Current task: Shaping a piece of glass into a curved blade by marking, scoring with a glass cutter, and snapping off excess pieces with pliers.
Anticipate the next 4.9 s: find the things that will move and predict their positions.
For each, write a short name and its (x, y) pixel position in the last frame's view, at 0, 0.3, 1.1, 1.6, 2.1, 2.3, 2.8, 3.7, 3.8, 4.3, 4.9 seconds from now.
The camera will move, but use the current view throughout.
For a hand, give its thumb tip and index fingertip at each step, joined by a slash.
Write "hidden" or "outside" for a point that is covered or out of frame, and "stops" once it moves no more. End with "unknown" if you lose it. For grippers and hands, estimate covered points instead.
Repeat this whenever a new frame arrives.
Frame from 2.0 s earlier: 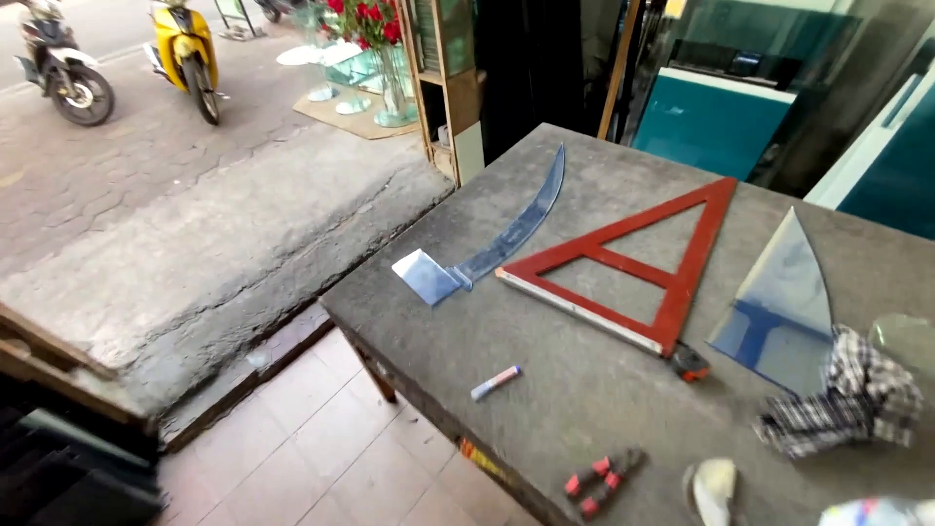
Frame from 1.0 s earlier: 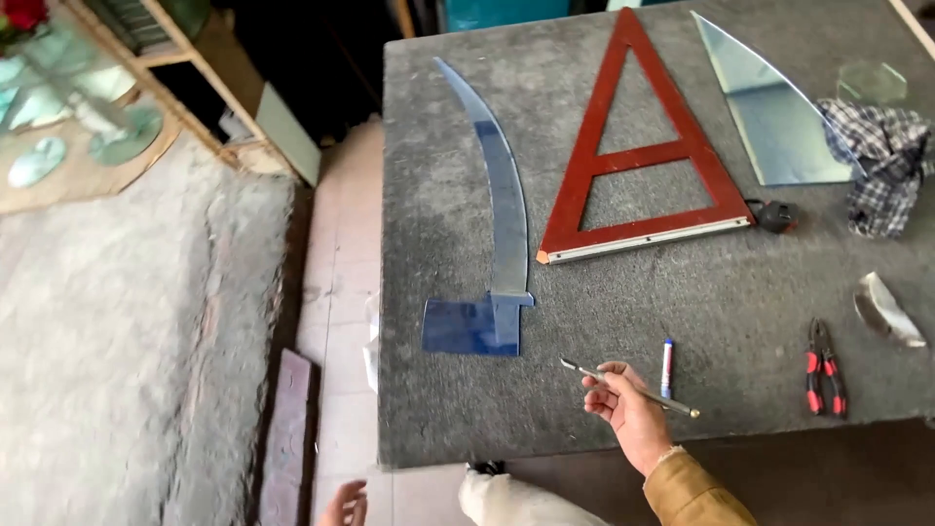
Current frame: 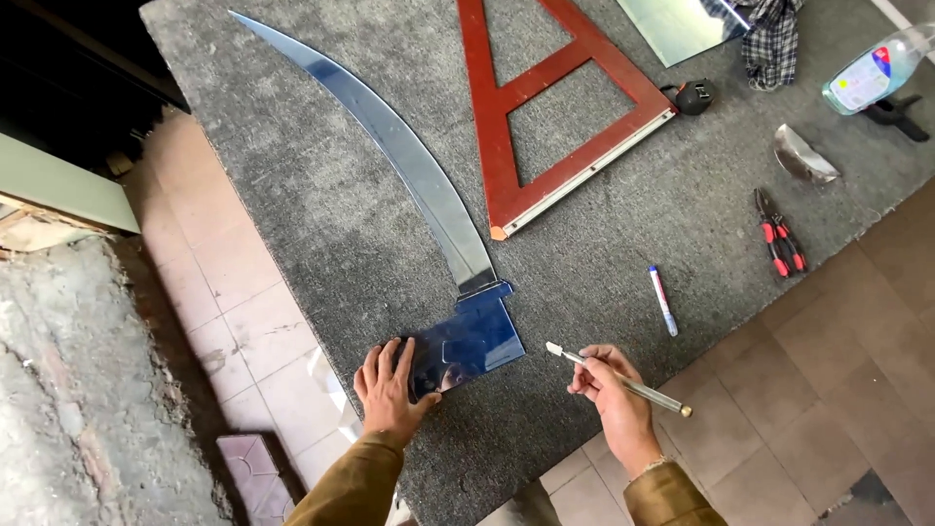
metal pen-style glass cutter: (619, 380) (589, 353) (537, 324) (541, 322) (530, 323) (528, 322) (529, 326) (528, 345) (528, 348) (526, 365) (524, 386)
right hand: (587, 362)/(583, 361) (559, 341)/(553, 337) (515, 311)/(516, 310) (520, 310)/(520, 306) (509, 308)/(513, 310) (508, 306)/(511, 310) (508, 310)/(513, 317) (511, 326)/(517, 333) (511, 329)/(515, 336) (512, 342)/(514, 349) (511, 360)/(513, 366)

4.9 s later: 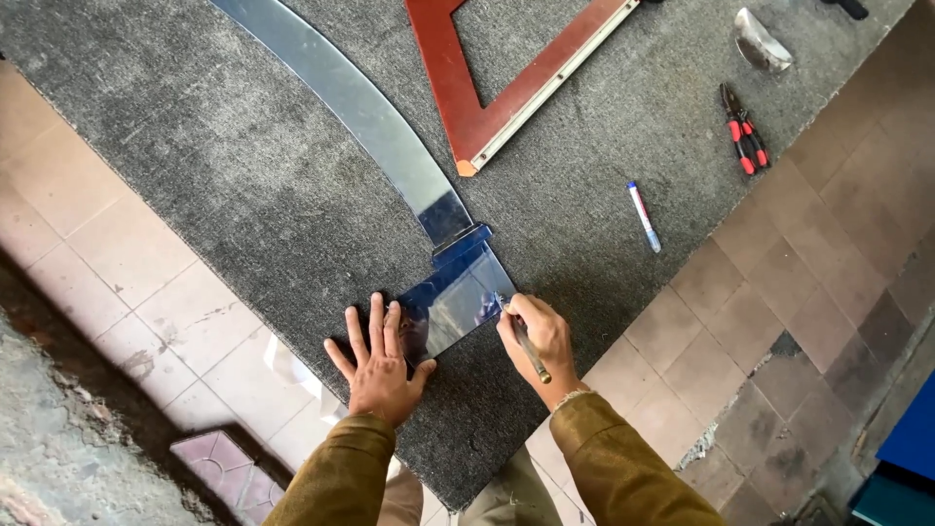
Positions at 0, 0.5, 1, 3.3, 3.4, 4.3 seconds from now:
metal pen-style glass cutter: (524, 340) (522, 361) (566, 309) hidden (640, 423) (517, 305)
rectangular blue glass sheet: (454, 302) (454, 303) (457, 311) (449, 324) (447, 319) (451, 314)
left hand: (436, 361)/(394, 304) (436, 362)/(393, 303) (442, 375)/(402, 297) (415, 345)/(406, 325) (420, 338)/(409, 332) (439, 365)/(391, 311)
right hand: (505, 315)/(510, 322) (508, 334)/(512, 343) (557, 318)/(545, 315) unknown

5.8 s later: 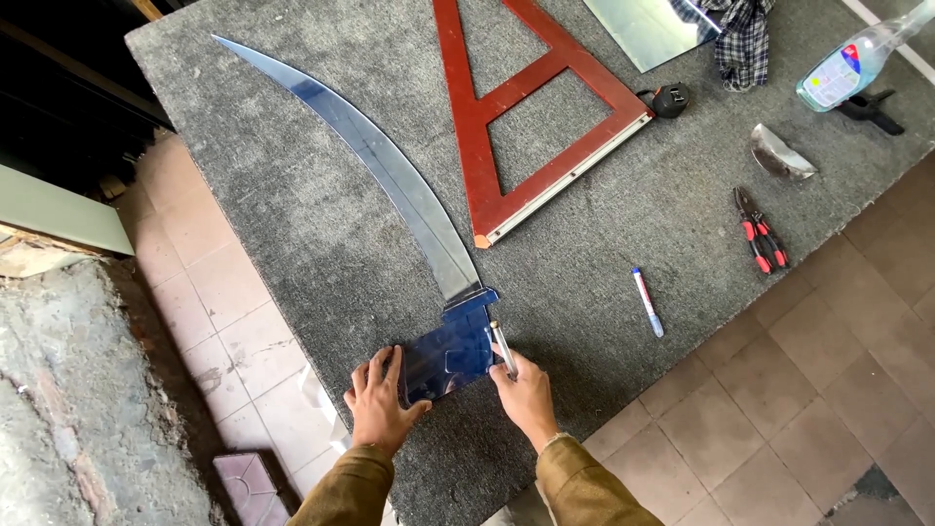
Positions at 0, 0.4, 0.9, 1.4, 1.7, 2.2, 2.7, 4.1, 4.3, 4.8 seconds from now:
metal pen-style glass cutter: (505, 352) (558, 371) (568, 372) (560, 373) (538, 376) (520, 364) (507, 346) (477, 344) stops
left hand: (430, 402)/(396, 346) (429, 402)/(395, 345) (434, 402)/(395, 341) (406, 349)/(369, 298) (405, 361)/(370, 299) stops
right hand: (493, 368)/(493, 347) (545, 362)/(530, 366) (548, 368)/(538, 369) (540, 356)/(537, 368) (518, 355)/(508, 355) (492, 349)/(503, 359) (482, 331)/(480, 331) (463, 328)/(463, 328) stops

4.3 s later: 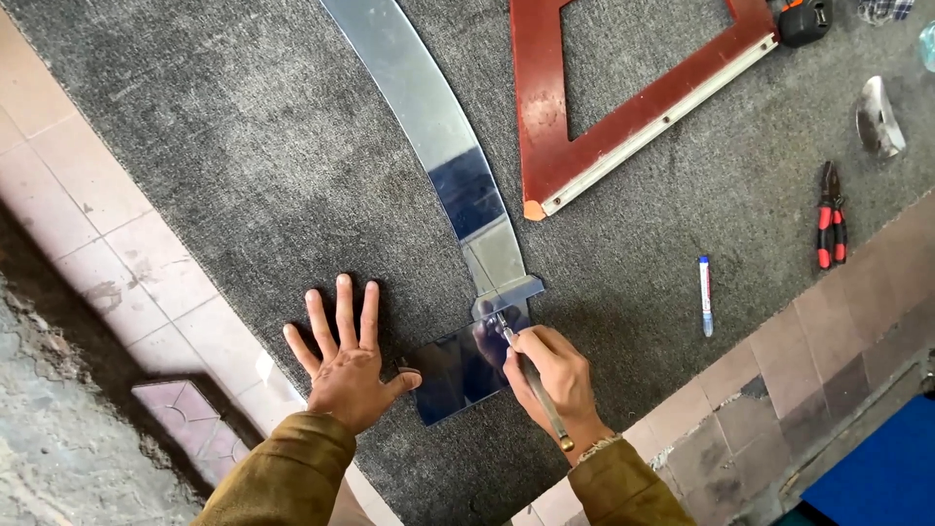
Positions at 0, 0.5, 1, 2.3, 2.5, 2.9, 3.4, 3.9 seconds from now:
metal pen-style glass cutter: (535, 381) (534, 381) (534, 394) (533, 436) (533, 444) (530, 458) (531, 481) (605, 376)
rectangular blue glass sheet: (465, 367) (466, 365) (467, 367) (474, 363) (475, 362) (477, 364) (478, 366) (484, 354)
left hand: (421, 375)/(370, 283) (424, 377)/(373, 282) (422, 375)/(369, 282) (423, 373)/(368, 282) (423, 374)/(369, 282) (423, 376)/(368, 282) (425, 374)/(368, 280) (462, 405)/(433, 324)
right hand: (512, 348)/(516, 356) (511, 346)/(512, 357) (512, 360)/(516, 371) (513, 396)/(515, 406) (512, 401)/(514, 411) (509, 413)/(513, 426) (507, 430)/(510, 442) (595, 372)/(598, 386)

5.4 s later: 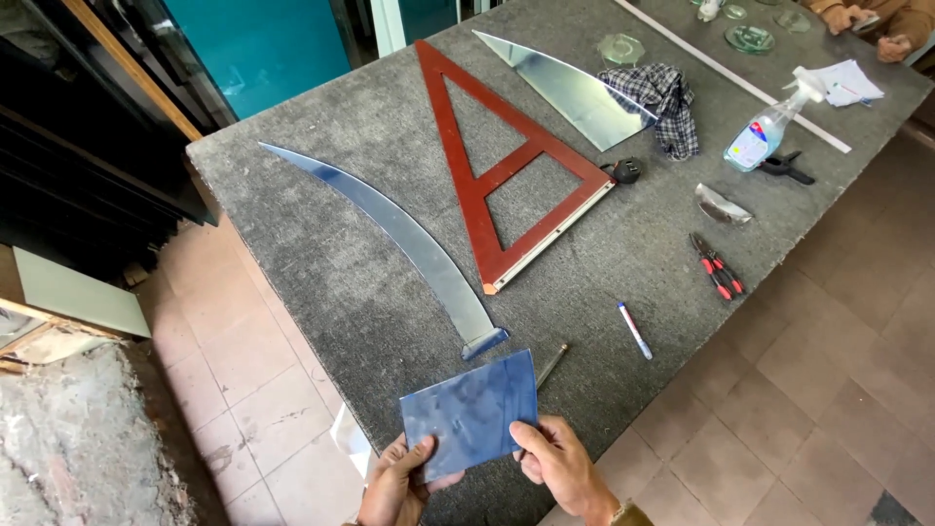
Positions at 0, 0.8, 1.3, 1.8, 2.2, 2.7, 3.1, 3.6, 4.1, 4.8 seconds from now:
metal pen-style glass cutter: (546, 371) (540, 380) (566, 377) stops
rectangular blue glass sheet: (469, 415) (387, 374) stops
narrow curved blue glass handle piece: hidden (486, 400) (486, 400) (496, 381) (494, 374) (494, 374) (497, 375) (493, 369) (493, 367) (497, 374)
left hand: (433, 439)/(436, 425) (378, 395)/(359, 393) (484, 448)/(475, 416) (498, 420)/(486, 394) (493, 411)/(482, 388) (495, 414)/(480, 386) (443, 472)/(446, 449) (403, 519)/(414, 502) outside/(405, 514) (393, 431)/(389, 400)
right hand: (513, 427)/(523, 458) (516, 397)/(534, 395) (506, 402)/(513, 390) (505, 386)/(506, 374) (502, 378)/(502, 366) (503, 374)/(504, 365) (541, 430)/(536, 423) (486, 388)/(501, 368) (485, 388)/(494, 367) (589, 472)/(581, 481)

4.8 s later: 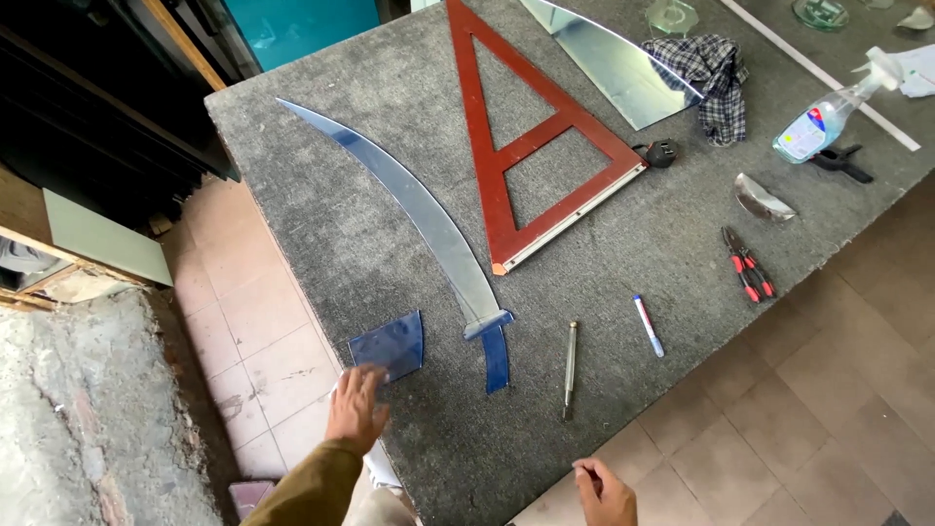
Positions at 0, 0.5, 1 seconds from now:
rectangular blue glass sheet: (389, 348) (395, 349) (489, 441)
left hand: (387, 405)/(385, 375) (397, 388)/(379, 328) (502, 486)/(456, 424)

